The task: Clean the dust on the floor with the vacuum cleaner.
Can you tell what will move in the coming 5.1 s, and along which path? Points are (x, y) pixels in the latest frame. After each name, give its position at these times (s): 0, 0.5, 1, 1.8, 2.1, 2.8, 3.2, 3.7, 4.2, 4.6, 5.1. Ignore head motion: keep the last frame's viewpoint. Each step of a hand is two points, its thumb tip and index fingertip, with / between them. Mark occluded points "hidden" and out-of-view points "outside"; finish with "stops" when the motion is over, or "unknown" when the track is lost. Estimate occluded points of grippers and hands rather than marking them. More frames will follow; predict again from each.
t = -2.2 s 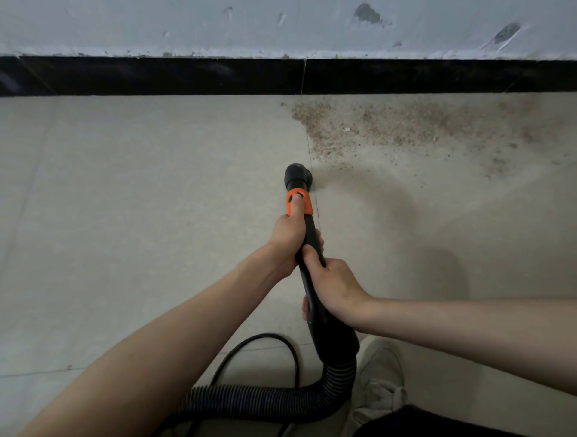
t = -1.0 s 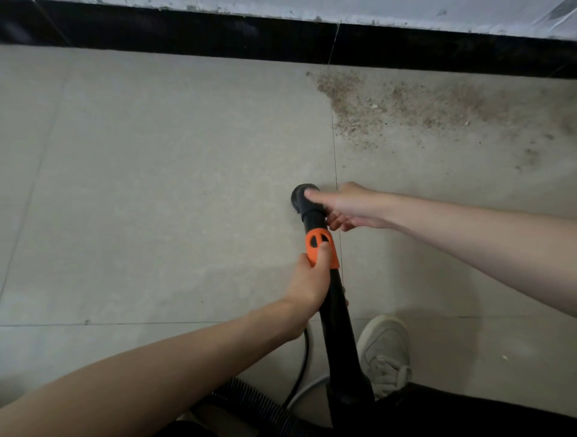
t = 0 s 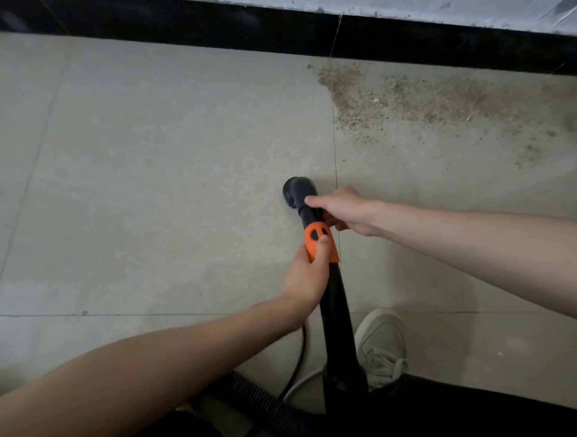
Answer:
black vacuum wand with orange collar, brush nozzle and hose: (333, 290) (322, 206) (345, 176) (333, 127) (330, 115) (358, 120) (353, 131) (372, 119) (375, 117) (366, 131) (394, 131)
left hand: (324, 232)/(330, 252) (308, 148)/(320, 173) (336, 117)/(346, 150) (334, 72)/(332, 108) (322, 62)/(321, 94) (348, 72)/(351, 98) (343, 83)/(346, 107) (364, 72)/(366, 99) (373, 68)/(371, 95) (360, 83)/(358, 110) (401, 85)/(394, 114)
right hand: (304, 201)/(313, 212) (325, 192)/(316, 230) (336, 193)/(348, 207) (323, 132)/(336, 155) (324, 122)/(339, 140) (358, 127)/(364, 146) (353, 140)/(359, 157) (371, 126)/(376, 142) (372, 123)/(377, 140) (365, 139)/(372, 156) (389, 139)/(391, 159)

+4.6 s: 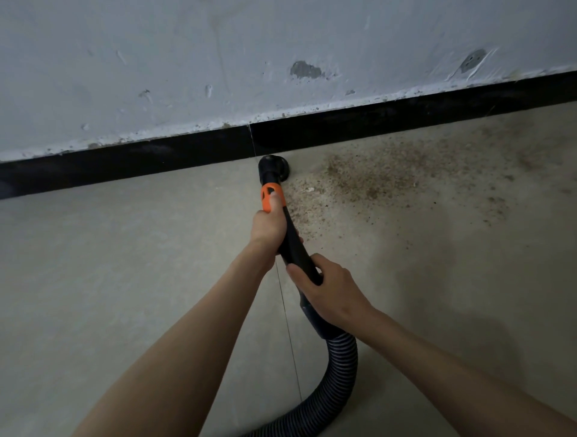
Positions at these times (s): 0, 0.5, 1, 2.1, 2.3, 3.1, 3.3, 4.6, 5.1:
black vacuum wand with orange collar, brush nozzle and hose: (292, 245) (324, 238) (299, 233) (339, 256) (324, 252) (253, 299) (233, 308) (372, 344) (428, 327)
left hand: (274, 193)/(283, 216) (319, 185)/(323, 213) (285, 178)/(295, 205) (331, 197)/(336, 229) (313, 192)/(320, 221) (237, 236)/(253, 267) (217, 236)/(242, 266) (326, 270)/(346, 309) (372, 258)/(391, 291)
right hand: (287, 263)/(302, 278) (316, 255)/(326, 274) (293, 249)/(307, 267) (333, 274)/(342, 293) (319, 267)/(328, 286) (239, 319)/(263, 345) (207, 325)/(224, 356) (386, 370)/(413, 404) (449, 353)/(471, 376)

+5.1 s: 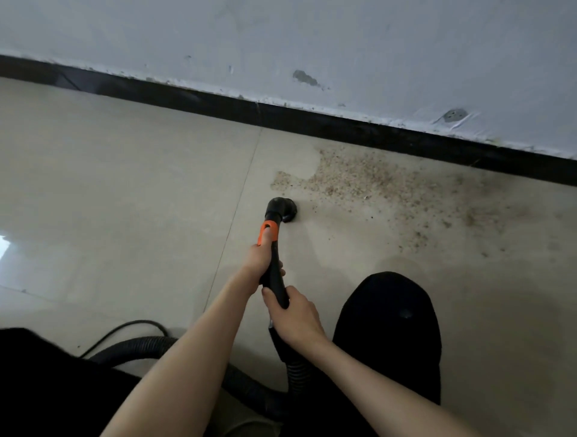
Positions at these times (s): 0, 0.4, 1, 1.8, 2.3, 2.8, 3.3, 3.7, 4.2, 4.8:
black vacuum wand with orange collar, brush nozzle and hose: (273, 275) (259, 246) (254, 237) (286, 259) (302, 292) (283, 306) (270, 318) (269, 328) (284, 326) (325, 277)
left hand: (269, 227)/(276, 252) (253, 202)/(258, 225) (252, 197)/(257, 219) (292, 216)/(287, 234) (318, 251)/(307, 261) (295, 261)/(288, 274) (284, 277)/(280, 291) (284, 302)/(279, 314) (299, 295)/(294, 307) (340, 249)/(333, 265)
right hand: (264, 285)/(274, 304) (248, 256)/(261, 273) (242, 245)/(250, 263) (274, 271)/(275, 288) (297, 298)/(286, 318) (280, 310)/(269, 334) (266, 320)/(256, 355) (277, 324)/(259, 344) (292, 316)/(269, 347) (326, 275)/(306, 296)

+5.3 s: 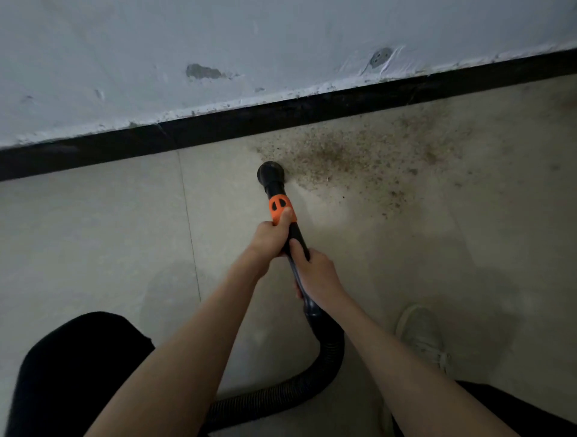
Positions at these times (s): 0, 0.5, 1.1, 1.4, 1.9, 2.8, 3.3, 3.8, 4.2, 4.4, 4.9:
black vacuum wand with orange collar, brush nozzle and hose: (295, 241) (273, 203) (322, 192) (340, 188) (298, 197) (344, 209) (348, 209) (313, 229) (335, 239) (355, 235) (365, 226)
left hand: (287, 208)/(288, 228) (258, 173)/(269, 191) (307, 162)/(319, 181) (330, 157)/(339, 176) (283, 166)/(294, 184) (327, 169)/(337, 190) (331, 169)/(337, 189) (292, 189)/(299, 211) (316, 199)/(322, 220) (341, 194)/(343, 216) (356, 181)/(355, 206)
right hand: (290, 240)/(290, 269) (263, 201)/(281, 219) (314, 190)/(330, 209) (331, 184)/(342, 207) (289, 197)/(303, 214) (341, 214)/(351, 240) (345, 213)/(354, 239) (311, 235)/(325, 258) (334, 248)/(344, 269) (354, 244)/(360, 266) (358, 232)/(361, 259)

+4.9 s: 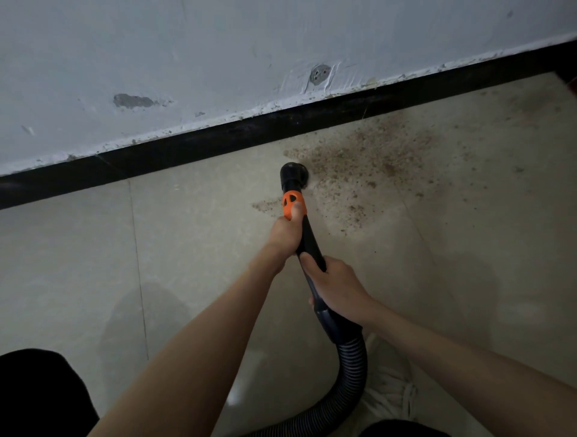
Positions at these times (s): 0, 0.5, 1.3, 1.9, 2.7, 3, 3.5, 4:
black vacuum wand with orange collar, brush nozzle and hose: (309, 246) (260, 272) (321, 271) (265, 298) (277, 309) (315, 316) (376, 309) (403, 297)
left hand: (298, 200)/(303, 225) (242, 230)/(256, 253) (312, 223)/(317, 248) (251, 248)/(265, 271) (263, 259)/(269, 280) (302, 265)/(302, 288) (366, 255)/(354, 283) (392, 243)/(382, 277)
right hand: (299, 253)/(306, 282) (250, 286)/(269, 313) (311, 280)/(317, 310) (253, 310)/(266, 344) (262, 325)/(274, 353) (309, 331)/(318, 361) (375, 322)/(381, 358) (407, 306)/(414, 341)

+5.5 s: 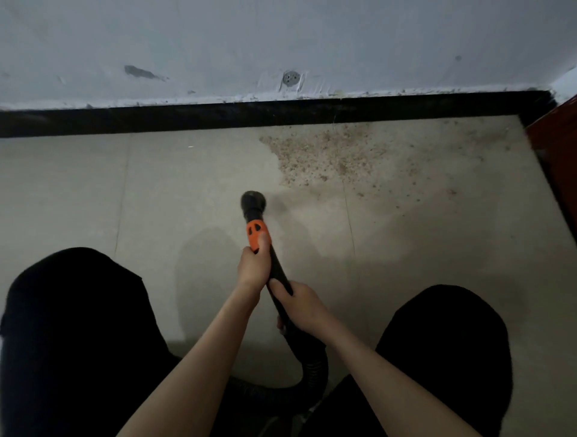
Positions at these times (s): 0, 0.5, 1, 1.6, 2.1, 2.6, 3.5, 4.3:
black vacuum wand with orange collar, brush nozzle and hose: (277, 273) (287, 284) (298, 291) (288, 273) (303, 251) (259, 223) (312, 196) (291, 149)
left hand: (262, 232)/(263, 251) (277, 245)/(278, 262) (295, 253)/(297, 270) (287, 235)/(288, 255) (308, 216)/(304, 238) (254, 183)/(262, 205) (296, 163)/(302, 186) (264, 125)/(282, 144)
right hand: (269, 280)/(275, 303) (277, 289)/(283, 308) (290, 297)/(291, 315) (279, 278)/(285, 297) (296, 255)/(295, 273) (251, 233)/(259, 253) (310, 198)/(323, 216) (302, 152)/(320, 163)

